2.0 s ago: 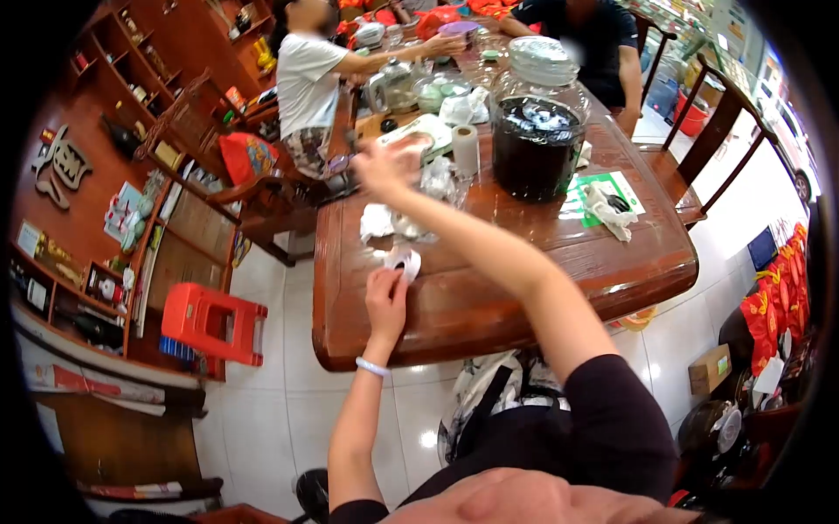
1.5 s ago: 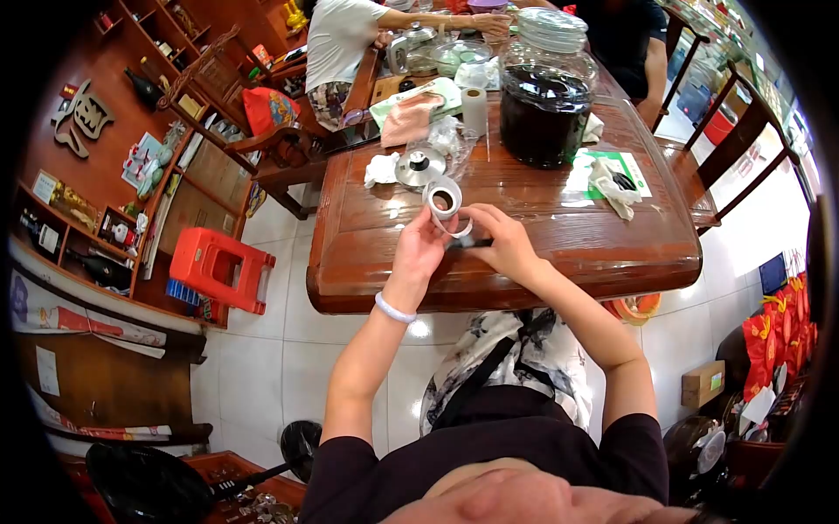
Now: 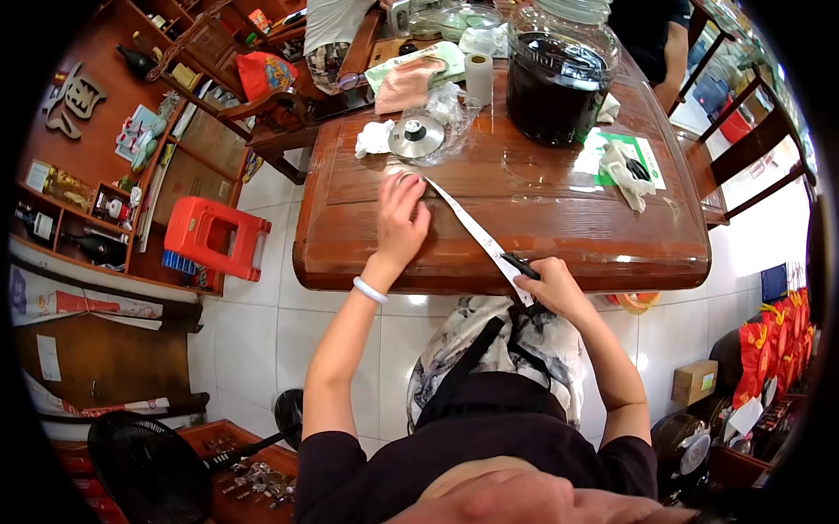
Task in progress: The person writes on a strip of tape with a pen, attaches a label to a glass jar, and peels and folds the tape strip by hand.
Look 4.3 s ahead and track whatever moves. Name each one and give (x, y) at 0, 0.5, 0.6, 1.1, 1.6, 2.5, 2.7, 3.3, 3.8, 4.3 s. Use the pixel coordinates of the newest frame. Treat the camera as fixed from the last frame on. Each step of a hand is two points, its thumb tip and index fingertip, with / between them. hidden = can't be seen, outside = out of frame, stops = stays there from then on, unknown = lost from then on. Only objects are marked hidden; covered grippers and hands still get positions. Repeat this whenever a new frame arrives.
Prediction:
white label tape roll: (401, 177) (417, 186) (416, 186) (414, 185) (415, 185) (415, 185) (415, 185) (411, 184) stops
black marker pen: (527, 270) (521, 239) (503, 229) (562, 194) (516, 205) (480, 189) (482, 194) (538, 192) (535, 180) (511, 186)
left hand: (418, 201)/(419, 184) (471, 240)/(461, 210) (476, 242)/(467, 213) (463, 230)/(461, 214) (460, 227)/(459, 212) (453, 217)/(451, 211) (455, 219)/(449, 214) (468, 241)/(456, 221) (466, 244)/(457, 225) (466, 245)/(464, 225)
right hand: (519, 279)/(529, 282) (521, 243)/(525, 237) (505, 232)/(508, 229) (547, 195)/(549, 191) (532, 183)/(518, 200) (513, 191)/(511, 186) (491, 209)/(489, 182) (520, 167)/(505, 162) (497, 174)/(491, 186) (471, 188)/(465, 192)

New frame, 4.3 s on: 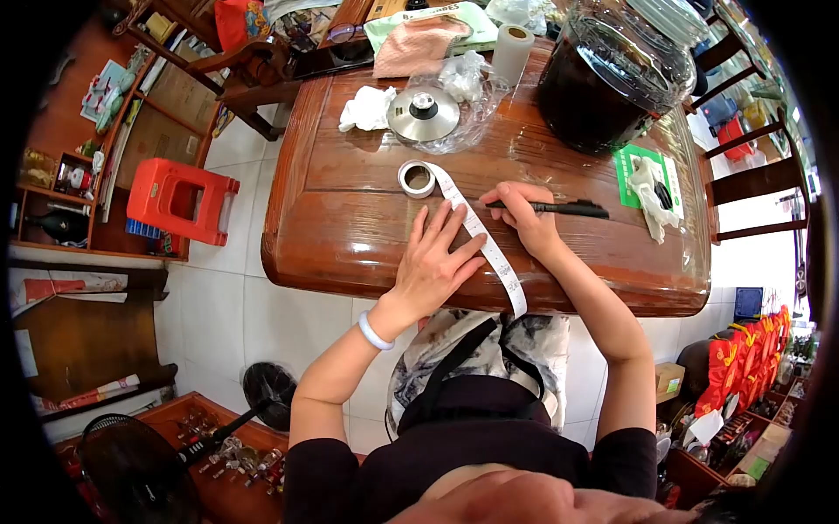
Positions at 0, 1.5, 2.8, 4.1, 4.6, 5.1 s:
black marker pen: (548, 207) (526, 228) (528, 228) (547, 213) (534, 214) (522, 225)
right hand: (494, 195)/(485, 197) (474, 216)/(490, 228) (475, 214)/(493, 226) (490, 195)/(503, 214) (482, 208)/(485, 209) (471, 209)/(487, 219)

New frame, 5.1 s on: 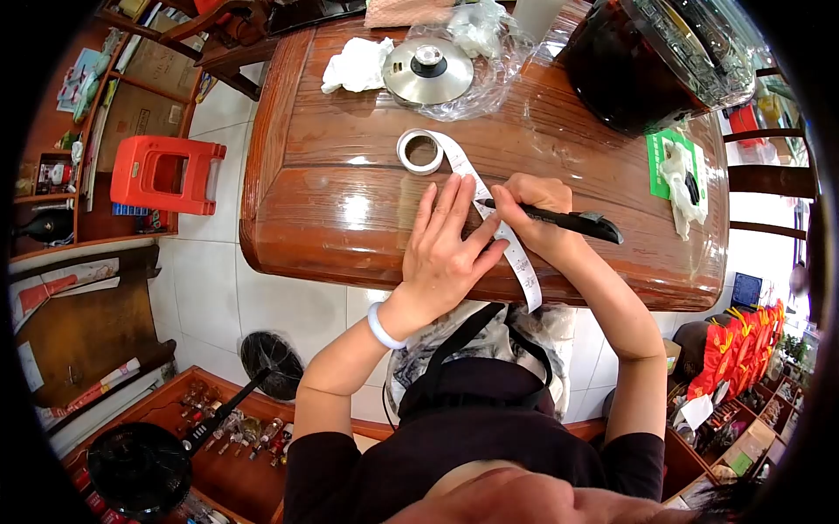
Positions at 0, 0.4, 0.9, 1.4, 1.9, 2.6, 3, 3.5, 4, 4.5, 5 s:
right hand: (490, 194)/(509, 206) (490, 194)/(508, 206) (492, 193)/(509, 208) (491, 193)/(508, 208) (493, 193)/(511, 207) (494, 194)/(517, 209) (497, 188)/(515, 202) (496, 188)/(516, 204) (497, 188)/(519, 205) (496, 189)/(518, 206) (501, 186)/(526, 205)

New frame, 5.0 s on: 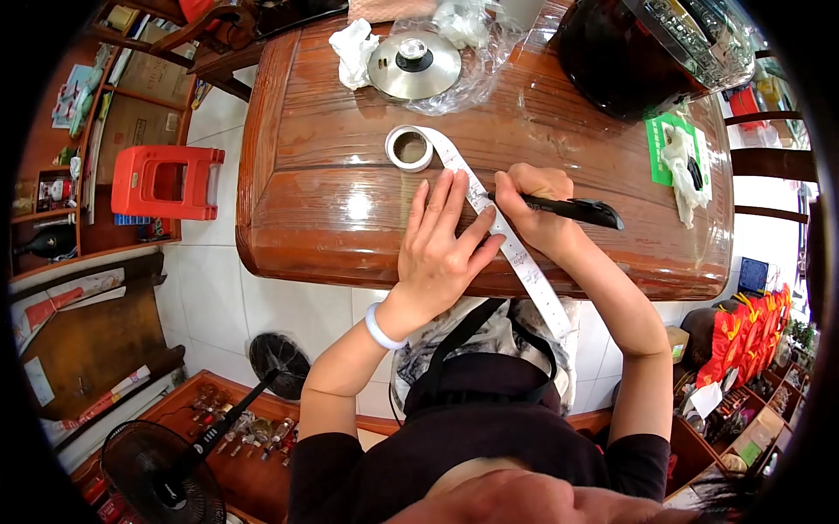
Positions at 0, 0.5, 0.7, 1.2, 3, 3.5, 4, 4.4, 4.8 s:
black marker pen: (556, 206) (585, 187) (571, 181) (553, 195) stops
left hand: (494, 238)/(490, 209) (484, 245)/(478, 221) stops
right hand: (492, 180)/(520, 199) (526, 153)/(510, 165) (494, 179)/(502, 181) (482, 180)/(505, 192) stops

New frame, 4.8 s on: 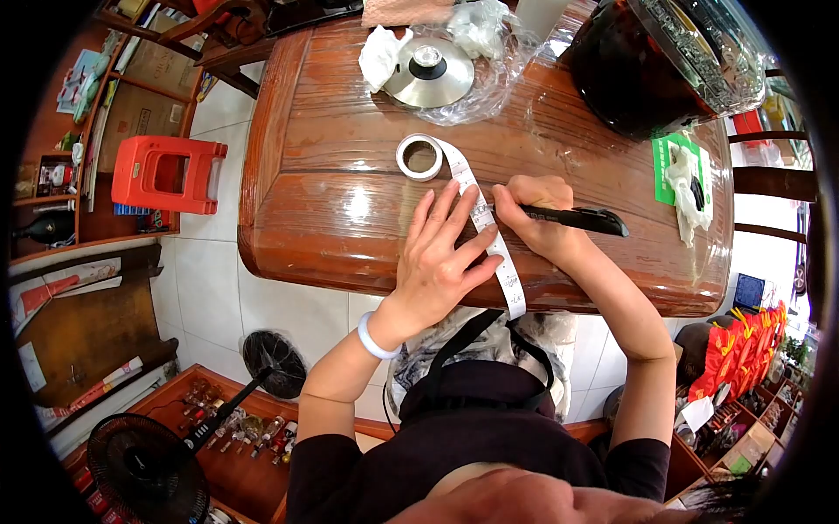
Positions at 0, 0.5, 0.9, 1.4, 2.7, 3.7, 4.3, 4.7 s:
black marker pen: (558, 216) (557, 219) (558, 218) (559, 219) (569, 185) (559, 127) (592, 199) (572, 205)
right hand: (492, 192)/(518, 208) (492, 193)/(517, 209) (494, 191)/(517, 209) (492, 195)/(520, 212) (544, 133)/(557, 110) (554, 133)/(549, 131) (549, 144)/(532, 135) (519, 167)/(520, 149)

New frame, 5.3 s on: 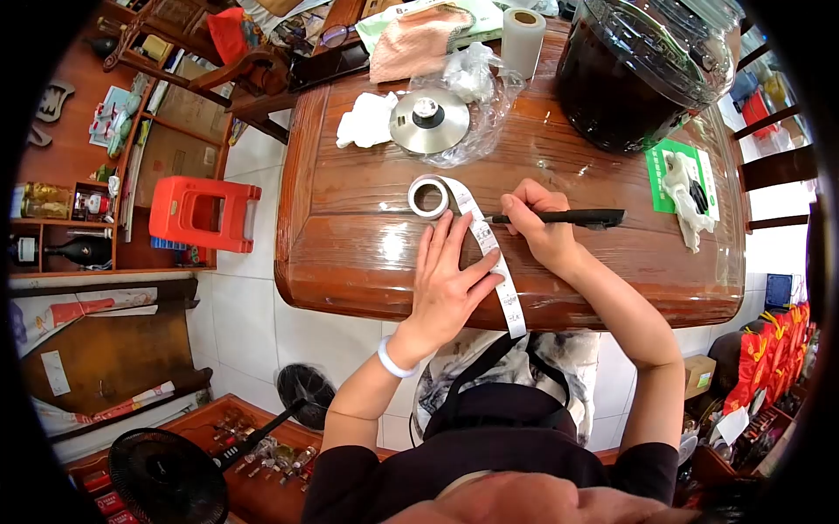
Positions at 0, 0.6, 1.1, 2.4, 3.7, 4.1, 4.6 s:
white label tape roll: (427, 196) (427, 197) (428, 197) (422, 191) (425, 182) (408, 167) (414, 170)
black marker pen: (554, 217) (550, 209) (542, 221) (572, 199) (575, 197) (591, 294) (581, 290)
left hand: (498, 280)/(493, 254) (499, 277)/(492, 245) (498, 279)/(493, 246) (500, 265)/(486, 226) (504, 257)/(478, 203) (488, 211)/(453, 160) (545, 288)/(551, 267)
right hand: (500, 201)/(507, 212) (488, 196)/(514, 213) (483, 205)/(510, 219) (515, 173)/(527, 192) (523, 167)/(528, 166) (565, 270)/(572, 257) (560, 272)/(572, 266)

